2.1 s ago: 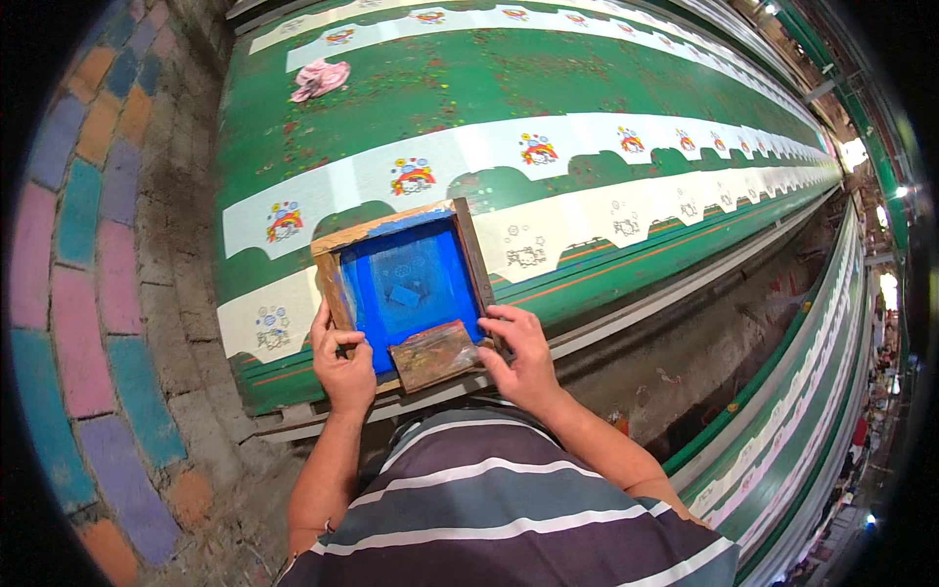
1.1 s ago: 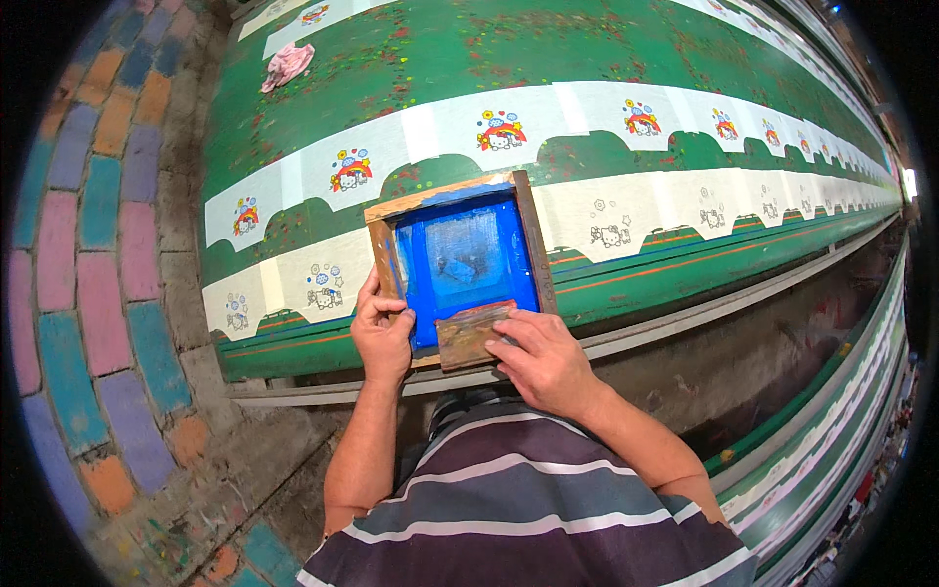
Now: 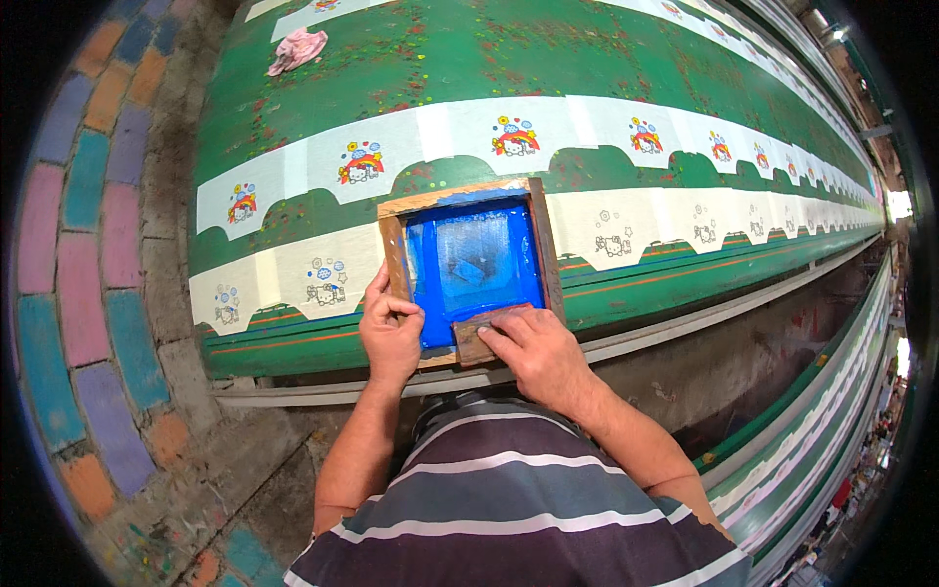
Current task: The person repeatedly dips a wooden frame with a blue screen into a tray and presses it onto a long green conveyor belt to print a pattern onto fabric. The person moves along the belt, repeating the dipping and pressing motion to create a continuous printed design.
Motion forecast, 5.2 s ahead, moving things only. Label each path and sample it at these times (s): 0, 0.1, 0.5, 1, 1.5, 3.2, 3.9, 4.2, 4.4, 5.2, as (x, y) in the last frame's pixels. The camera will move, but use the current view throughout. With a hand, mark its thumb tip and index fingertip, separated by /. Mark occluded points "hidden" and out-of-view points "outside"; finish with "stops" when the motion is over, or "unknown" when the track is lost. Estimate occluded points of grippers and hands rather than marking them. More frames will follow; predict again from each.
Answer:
wooden frame with blue screen: (469, 271) (470, 272) (471, 270) (473, 268) (555, 253) (608, 251) (609, 245) (593, 247) (631, 244) (692, 238)
wooden squeegee: (493, 336) (486, 319) (473, 226) (485, 331) (581, 318) (633, 273) (628, 292) (634, 302) (656, 302) (714, 282)
left hand: (420, 309)/(412, 312) (421, 308)/(416, 312) (424, 305)/(424, 309) (421, 303)/(422, 300) (498, 289)/(503, 287) (555, 276)/(564, 269) (561, 271)/(556, 246) (545, 280)/(550, 256) (578, 279)/(586, 261) (645, 268)/(650, 251)
right hand: (504, 354)/(489, 331) (501, 335)/(485, 313) (499, 234)/(468, 216) (501, 352)/(480, 328) (619, 319)/(628, 292) (643, 285)/(628, 268) (640, 305)/(620, 289) (642, 319)/(648, 292) (680, 302)/(689, 277) (733, 296)/(740, 274)

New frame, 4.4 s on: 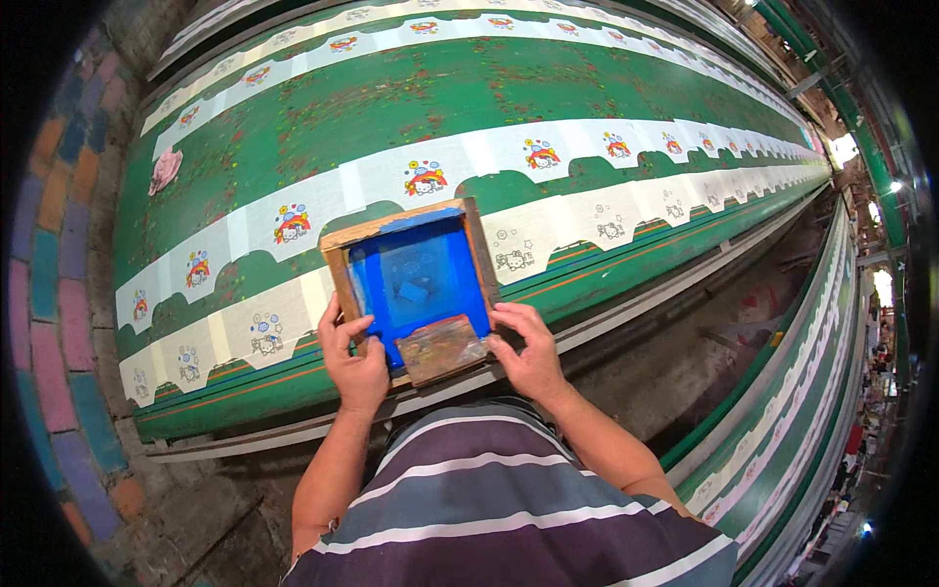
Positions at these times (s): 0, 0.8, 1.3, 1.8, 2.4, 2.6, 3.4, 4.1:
wooden frame with blue screen: (412, 295) (507, 266) (501, 270) (507, 267) (514, 261) (514, 262) (585, 235) (585, 243)
wooden squeegee: (440, 351) (537, 311) (539, 304) (537, 295) (525, 255) (538, 296) (617, 275) (631, 272)
left hand: (369, 338)/(368, 321) (459, 311)/(455, 294) (462, 311)/(462, 301) (468, 306)/(471, 305) (475, 305)/(479, 303) (477, 303)/(480, 300) (546, 272)/(552, 265) (555, 277)/(558, 268)
right hand: (491, 343)/(493, 314) (580, 318)/(581, 291) (548, 322)/(529, 305) (550, 309)/(532, 293) (547, 263)/(523, 252) (559, 305)/(535, 292) (639, 283)/(641, 258) (649, 295)/(650, 272)

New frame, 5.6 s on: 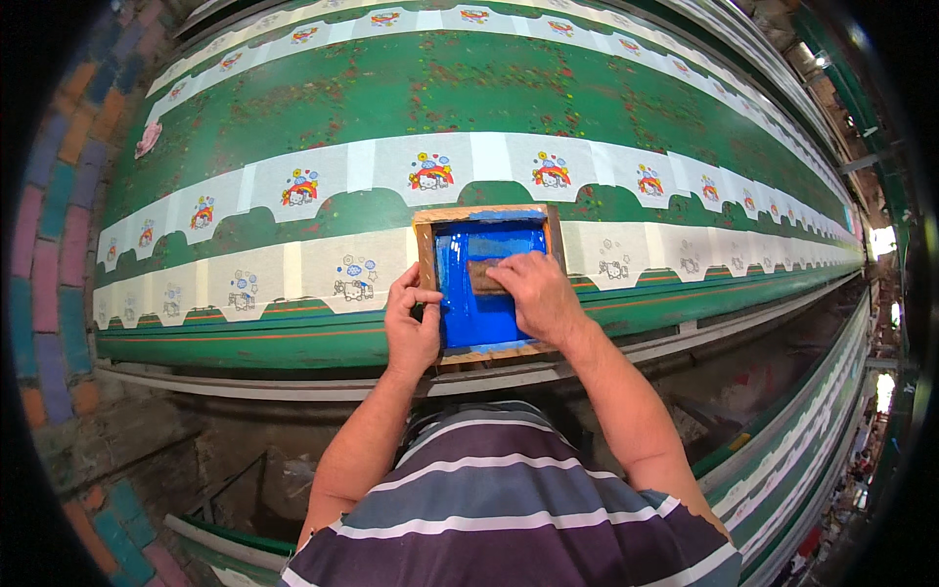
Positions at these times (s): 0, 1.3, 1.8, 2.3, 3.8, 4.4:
wooden frame with blue screen: (489, 282) (599, 274) (591, 275) (594, 278) (606, 273) (657, 264)
wooden squeegee: (503, 276) (611, 322) (621, 320) (627, 319) (622, 320) (664, 311)
left hand: (435, 299)/(439, 298) (545, 302)/(548, 287) (547, 304)/(552, 289) (553, 307)/(557, 296) (565, 300)/(572, 295) (617, 288)/(626, 281)
right hand: (515, 291)/(494, 272) (650, 336)/(656, 313) (637, 338)/(631, 322) (642, 329)/(631, 313) (631, 339)/(620, 318) (690, 320)/(697, 301)

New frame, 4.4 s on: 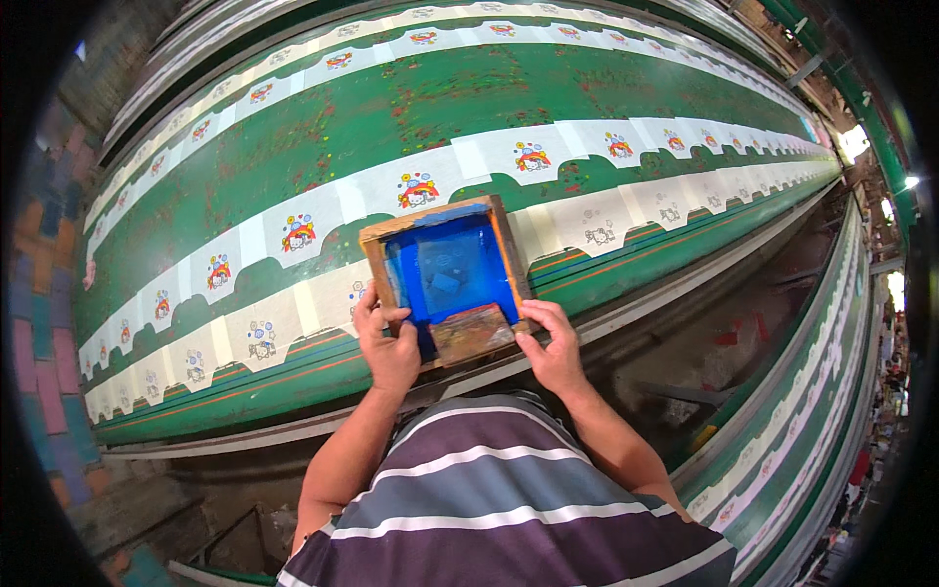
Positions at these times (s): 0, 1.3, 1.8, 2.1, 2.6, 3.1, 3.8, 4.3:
wooden frame with blue screen: (445, 283) (488, 279) (490, 281) (488, 278) (490, 278) (487, 276) (589, 244) (577, 249)
wooden squeegee: (471, 335) (515, 313) (517, 314) (494, 256) (502, 279) (514, 321) (610, 284) (616, 281)
left hand: (404, 323)/(405, 315) (446, 320)/(446, 316) (448, 323)/(449, 320) (450, 322)/(452, 318) (451, 319)/(455, 316) (445, 315)/(445, 310) (546, 280)/(548, 273) (544, 285)/(546, 278)
right hand: (519, 336)/(521, 311) (540, 316)/(516, 303) (532, 331)/(516, 313) (518, 265)/(494, 250) (520, 286)/(504, 278) (535, 340)/(532, 316) (649, 284)/(649, 264) (626, 296)/(617, 281)

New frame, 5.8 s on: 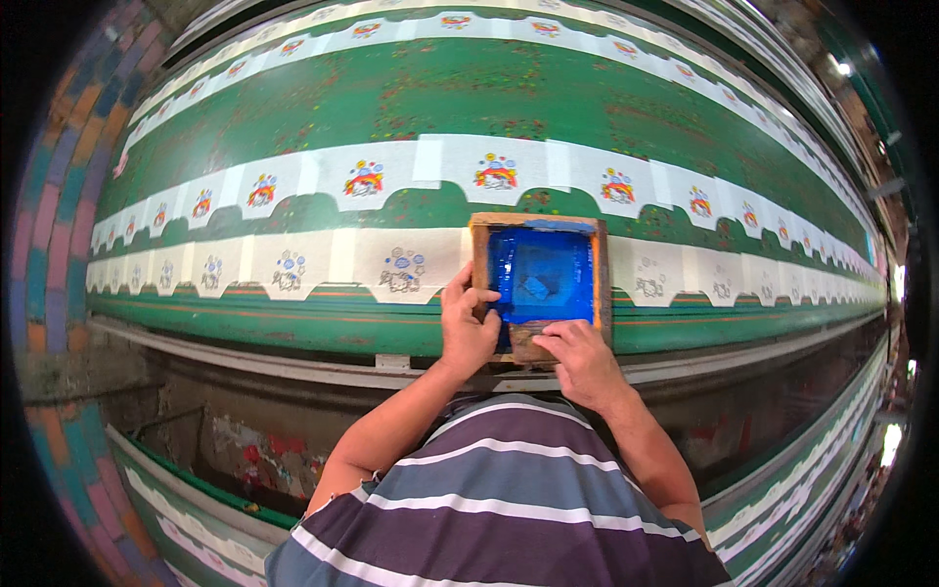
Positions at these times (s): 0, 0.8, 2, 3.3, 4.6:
wooden frame with blue screen: (540, 288) (630, 289) (625, 291) (639, 292) (708, 297)
wooden squeegee: (544, 342) (635, 338) (654, 336) (652, 338) (716, 340)
left hand: (489, 312)/(494, 299) (578, 306)/(590, 296) (584, 317)/(589, 311) (597, 315)/(606, 312) (667, 323)/(672, 319)
right hand: (557, 362)/(540, 341) (669, 344)/(680, 325) (660, 351)/(651, 335) (657, 361)/(654, 338) (742, 348)/(747, 330)

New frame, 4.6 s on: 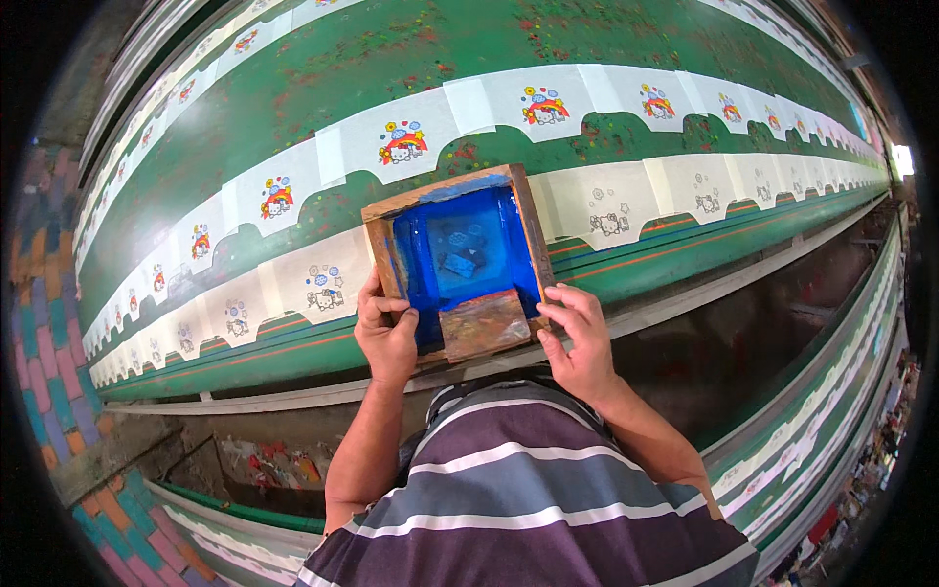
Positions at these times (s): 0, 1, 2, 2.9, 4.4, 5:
wooden frame with blue screen: (458, 266) (461, 258) (471, 251) (577, 224) (586, 223) (593, 227)
wooden squeegee: (484, 326) (485, 318) (488, 306) (603, 282) (629, 277) (604, 179)
left hand: (412, 310)/(403, 310) (414, 306)/(414, 305) (430, 297)/(432, 293) (525, 263)/(533, 257) (534, 253)/(536, 250) (538, 252)/(538, 248)
right hand: (539, 332)/(542, 305) (493, 335)/(479, 315) (513, 318)/(480, 303) (648, 285)/(653, 261) (641, 289)/(625, 273) (625, 185)/(603, 171)

